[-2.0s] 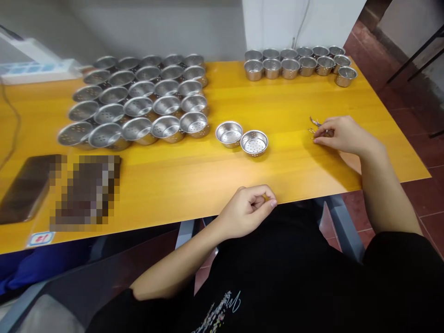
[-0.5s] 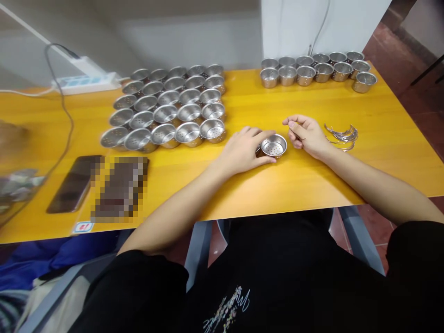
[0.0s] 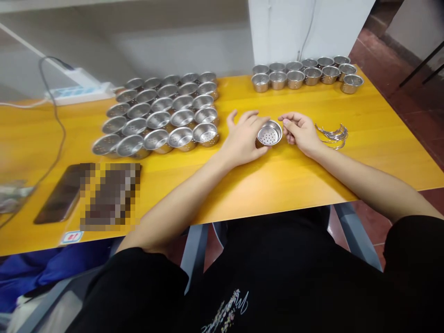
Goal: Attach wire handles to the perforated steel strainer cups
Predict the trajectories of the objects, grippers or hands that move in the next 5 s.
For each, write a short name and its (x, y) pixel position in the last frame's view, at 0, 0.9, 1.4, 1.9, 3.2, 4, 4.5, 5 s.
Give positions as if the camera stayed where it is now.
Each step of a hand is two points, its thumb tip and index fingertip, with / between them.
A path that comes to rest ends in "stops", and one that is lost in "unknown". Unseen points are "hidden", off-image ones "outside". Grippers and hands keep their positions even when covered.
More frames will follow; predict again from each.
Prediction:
perforated steel strainer cup: (269, 134) (267, 157) (265, 162) stops
curved wire handle: (283, 125) (276, 144) (277, 150) (279, 153) (277, 155) (276, 157) (273, 158) (271, 159)
left hand: (267, 148)/(271, 120) (272, 174)/(272, 149) (270, 181)/(270, 159) (264, 187)/(259, 157) (268, 185)/(262, 157) (270, 186)/(264, 158) stops
right hand: (276, 115)/(281, 119) (273, 135)/(278, 136) (277, 144)/(278, 149) (278, 150)/(284, 158) (276, 159)/(284, 165) (275, 162)/(282, 167) (268, 166)/(289, 170) (262, 170)/(289, 168)

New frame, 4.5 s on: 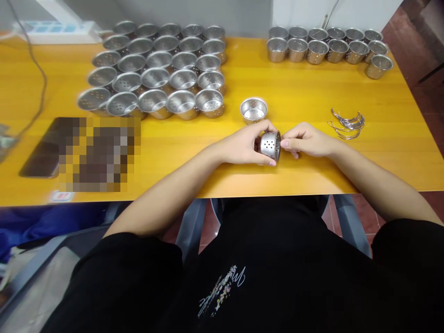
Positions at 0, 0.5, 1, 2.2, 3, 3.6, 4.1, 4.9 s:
left hand: (275, 169)/(271, 140) (276, 169)/(271, 140) (276, 169)/(272, 140) (277, 158)/(273, 134) (276, 170)/(281, 137) (278, 164)/(277, 136) stops
right hand: (277, 148)/(296, 156) (270, 152)/(297, 154) (274, 154)/(295, 156) (273, 138)/(271, 144) (281, 160)/(285, 158) (274, 135)/(281, 135) (275, 151)/(283, 157) (274, 141)/(274, 143)

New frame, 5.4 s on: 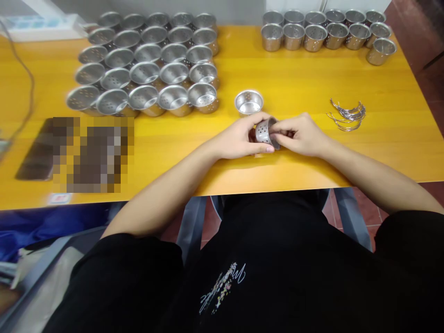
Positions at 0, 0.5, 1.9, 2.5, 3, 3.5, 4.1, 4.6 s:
curved wire handle: hidden hidden (276, 124) hidden hidden (278, 133) stops
right hand: (272, 137)/(271, 141) (276, 149)/(274, 149) (266, 127)/(276, 118) (268, 140)/(271, 117) (269, 141)/(275, 141) (275, 139)/(285, 144) (273, 136)/(295, 137) (272, 135)/(297, 137)

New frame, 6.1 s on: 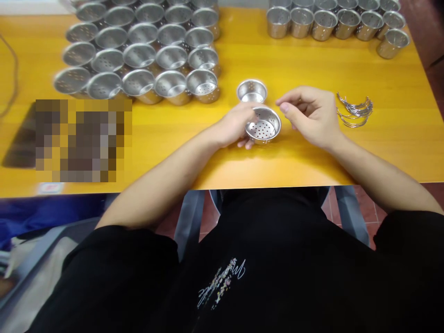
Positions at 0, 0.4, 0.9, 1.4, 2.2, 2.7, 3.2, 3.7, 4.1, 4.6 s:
perforated steel strainer cup: (263, 125) (269, 131) (269, 131) (269, 132) (270, 132) (272, 131) (272, 126) (267, 121) (267, 120) (268, 117)
curved wire handle: (277, 104) hidden hidden hidden hidden (281, 108) (293, 103) (287, 116) (285, 118) (277, 125)
left hand: (267, 116)/(268, 124) (276, 129)/(274, 131) (272, 129)/(280, 129) (272, 132)/(280, 129) (269, 133)/(278, 129) (282, 141)/(279, 129) (276, 162)/(279, 116) (271, 161)/(278, 107) (272, 160)/(279, 107) (275, 155)/(280, 102)
right hand: (269, 104)/(276, 112) (264, 122)/(275, 125) (267, 120)/(274, 127) (267, 122)/(273, 126) (267, 122)/(272, 126) (272, 108)/(281, 117) (293, 93)/(292, 110) (289, 115)/(296, 129) (285, 122)/(292, 134) (273, 135)/(286, 144)

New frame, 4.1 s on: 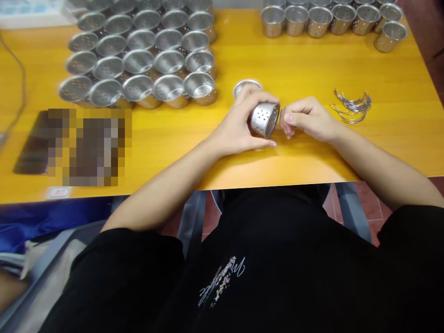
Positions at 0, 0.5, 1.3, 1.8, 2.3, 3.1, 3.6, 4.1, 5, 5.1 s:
curved wire handle: (282, 117) (274, 124) hidden hidden hidden hidden hidden hidden (275, 118) (275, 119)
left hand: (270, 159)/(276, 105) (273, 154)/(276, 101) (271, 137)/(275, 102) (266, 143)/(269, 101) (268, 143)/(270, 100) (269, 139)/(272, 102) (269, 135)/(270, 102) (268, 137)/(268, 101) (270, 143)/(273, 106) (270, 143)/(273, 106)
right hand: (280, 120)/(290, 132) (269, 133)/(283, 142) (266, 129)/(281, 141) (266, 133)/(270, 141) (267, 132)/(269, 141) (269, 132)/(271, 140) (267, 129)/(274, 138) (266, 127)/(278, 139) (269, 128)/(285, 138) (268, 128)/(285, 138)

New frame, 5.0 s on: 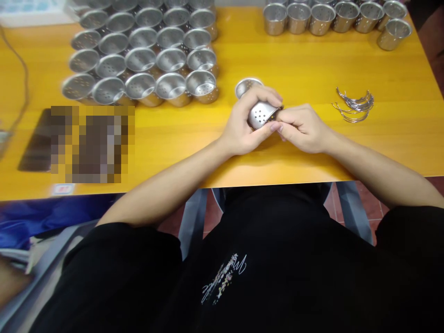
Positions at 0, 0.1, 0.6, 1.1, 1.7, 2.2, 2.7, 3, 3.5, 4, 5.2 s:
perforated steel strainer cup: (264, 115) (264, 116) (264, 118) (264, 116) (267, 116) (260, 105) (271, 114) (275, 120) (365, 47) (361, 43) (370, 30)
curved wire handle: (277, 117) (277, 118) (276, 119) (275, 119) (278, 116) (267, 103) (270, 107) (275, 113) hidden hidden hidden
perforated steel strainer cup: (249, 90) (249, 90) (249, 90) (249, 90) (249, 90) (249, 90) (249, 90) (249, 90) (249, 90) (249, 90) (257, 102)
left hand: (272, 141)/(275, 105) (271, 142)/(275, 105) (273, 135)/(276, 108) (276, 127)/(277, 109) (276, 144)/(280, 105) (273, 127)/(270, 90) (276, 131)/(276, 91) (279, 137)/(280, 79) (284, 138)/(288, 108) (284, 141)/(290, 120) (266, 122)/(249, 73)
right hand: (270, 127)/(287, 137) (270, 127)/(287, 137) (271, 127)/(286, 139) (270, 128)/(285, 140) (274, 120)/(284, 135) (272, 118)/(268, 124) (277, 109)/(280, 95) (273, 115)/(279, 109) (372, 49)/(379, 40) (357, 53)/(353, 54) (351, 116)/(351, 117)

